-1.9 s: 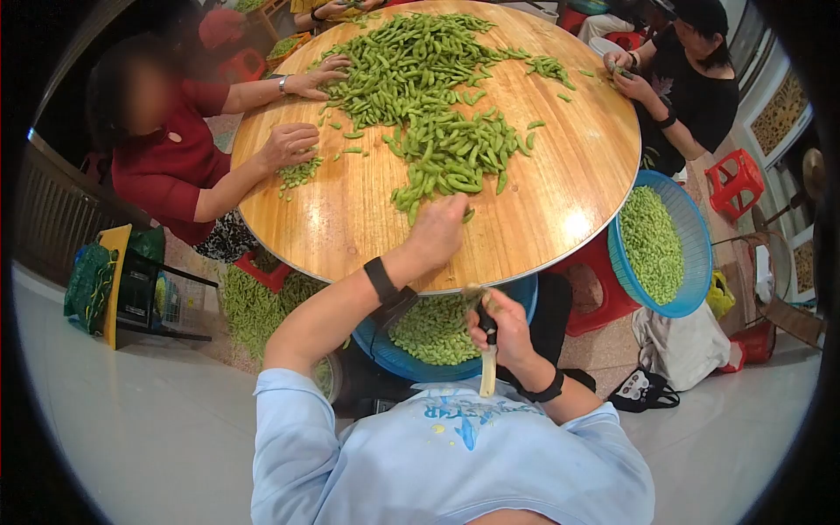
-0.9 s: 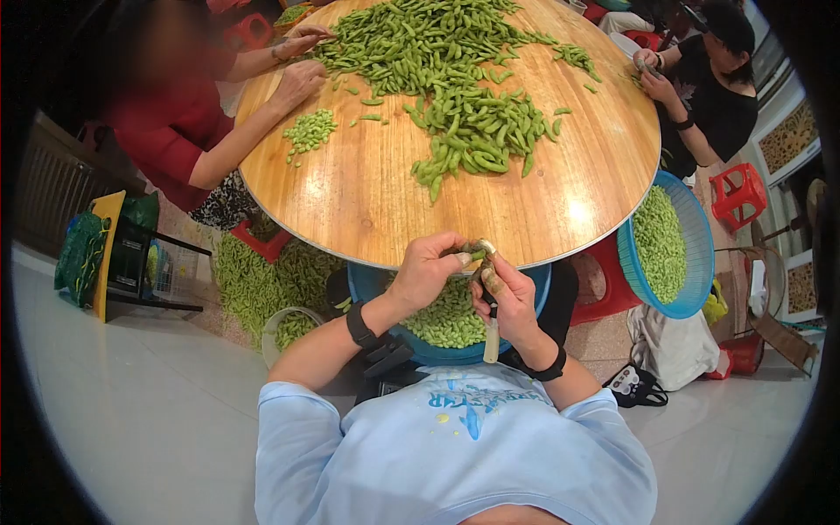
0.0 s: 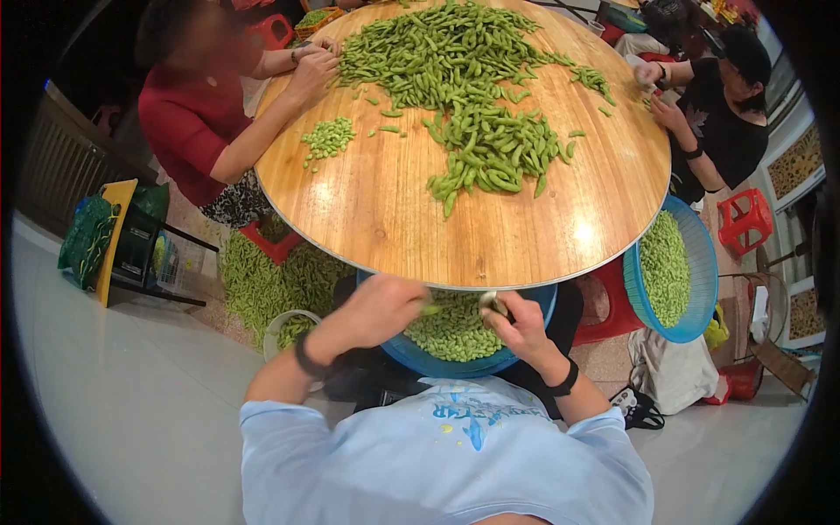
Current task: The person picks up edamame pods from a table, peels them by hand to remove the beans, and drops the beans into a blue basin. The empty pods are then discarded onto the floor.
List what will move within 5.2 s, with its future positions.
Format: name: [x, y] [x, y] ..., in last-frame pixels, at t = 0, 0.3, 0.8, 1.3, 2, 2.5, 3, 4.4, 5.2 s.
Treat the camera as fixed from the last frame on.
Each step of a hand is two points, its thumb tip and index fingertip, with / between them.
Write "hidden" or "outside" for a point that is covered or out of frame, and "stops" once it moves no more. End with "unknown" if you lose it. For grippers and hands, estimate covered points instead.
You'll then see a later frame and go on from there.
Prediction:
small knife with black and cream handle: [501, 311] [506, 334] [513, 333] [499, 318] [482, 316] [501, 322] [501, 325] [504, 336] [528, 304]
green edamame pod: hidden hidden [452, 168] [480, 241] [477, 249] [484, 256] [486, 263] [490, 278] [502, 291]
left hand: [422, 304]/[421, 302] [420, 235]/[419, 230] [452, 178]/[447, 169] [473, 250]/[477, 237] [471, 249]/[476, 245] [476, 267]/[484, 255] [473, 273]/[476, 262] [475, 287]/[477, 277] [488, 306]/[491, 290]
right hand: [484, 318]/[485, 303] [488, 308]/[482, 305] [521, 285]/[505, 269] [502, 260]/[488, 234] [486, 277]/[489, 241] [497, 276]/[484, 247] [498, 280]/[486, 250] [504, 283]/[490, 265] [507, 296]/[517, 273]

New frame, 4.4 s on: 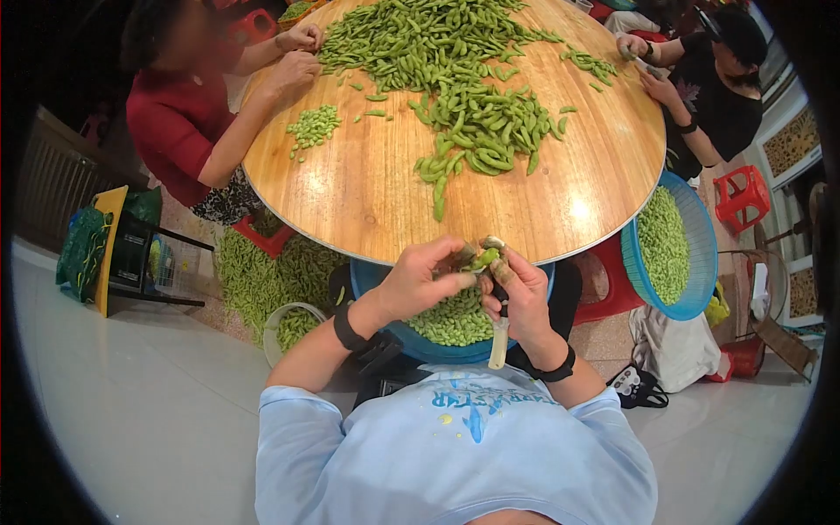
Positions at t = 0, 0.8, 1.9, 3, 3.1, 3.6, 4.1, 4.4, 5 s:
small knife with black and cream handle: [501, 319] [524, 285] [508, 285] [496, 305] [500, 308] [495, 313] [495, 313] [494, 307] [496, 301]
green edamame pod: [484, 260] [497, 272] [475, 288] [473, 273] [473, 276] [476, 277] [481, 277] [477, 271] [476, 259]
left hand: [468, 269]/[471, 259] [483, 288]/[486, 272] [465, 306]/[458, 293] [456, 285]/[448, 282] [457, 290]/[449, 288] [468, 294]/[464, 283] [473, 283]/[467, 279] [465, 263]/[465, 264] [464, 265]/[461, 253]
right hand: [499, 264]/[484, 246] [503, 278]/[512, 253] [492, 294]/[490, 277] [479, 282]/[477, 284] [481, 289]/[475, 287] [479, 289]/[476, 287] [486, 286]/[484, 282] [484, 279]/[483, 275] [485, 274]/[482, 265]

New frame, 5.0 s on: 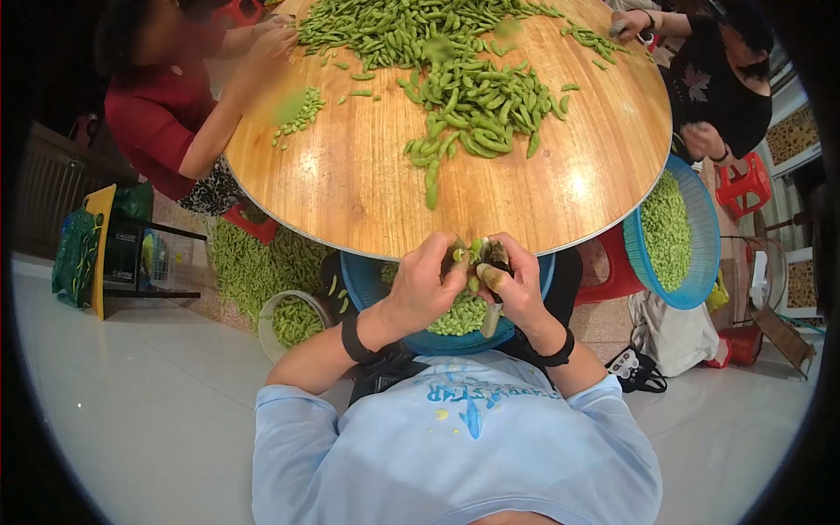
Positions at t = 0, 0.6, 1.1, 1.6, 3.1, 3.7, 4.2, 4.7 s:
small knife with black and cream handle: [495, 299] [500, 328] [496, 339] [499, 319] [502, 305] [511, 296] [479, 310] [547, 316]
long green edamame pod: [432, 190] [432, 190] [442, 194] [479, 249] [474, 265] [474, 276] [446, 316] hidden
left hand: [459, 259]/[456, 247] [311, 278]/[318, 261] [438, 197]/[448, 184] [469, 257]/[473, 246] [469, 274]/[468, 280] [465, 288]/[461, 288] [432, 326]/[427, 322] [515, 299]/[532, 244]
right hand: [483, 269]/[479, 260] [477, 286]/[473, 291] [490, 290]/[468, 290] [498, 271]/[477, 242] [486, 271]/[482, 254] [480, 280]/[481, 264] [473, 314]/[470, 299] [550, 299]/[546, 287]

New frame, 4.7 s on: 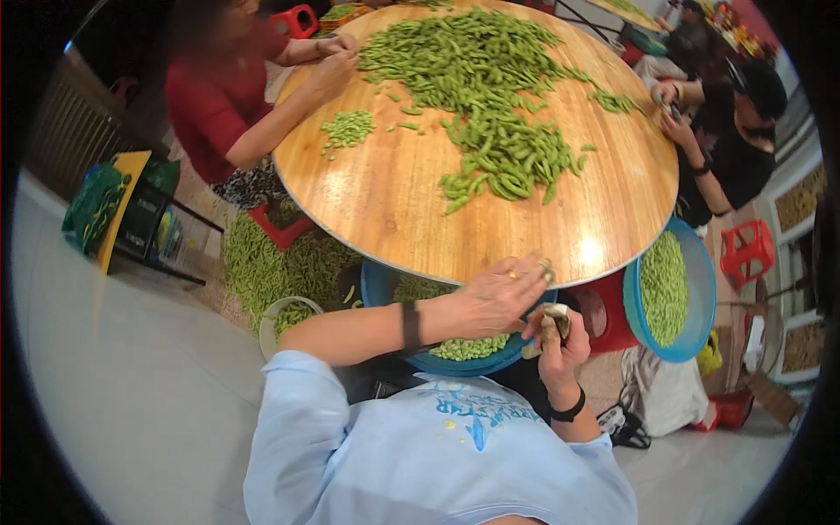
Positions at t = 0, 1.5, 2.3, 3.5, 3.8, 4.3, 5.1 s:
small knife with black and cream handle: [545, 335] [517, 332] [524, 333] [504, 331] [497, 338] [497, 336] [500, 348]
short green edamame pod: hidden hidden hidden [488, 245] [493, 267] [492, 273] [492, 279]
left hand: [517, 322]/[538, 273] [334, 213]/[324, 201] [417, 113]/[415, 109] [478, 254]/[483, 248] [481, 274]/[487, 271] [481, 279]/[485, 276] [481, 289]/[485, 286]
right hand: [548, 319]/[546, 309] [517, 305]/[515, 298] [516, 311]/[515, 304] [516, 277]/[503, 256] [503, 287]/[489, 263] [501, 289]/[487, 265] [504, 287]/[492, 278]

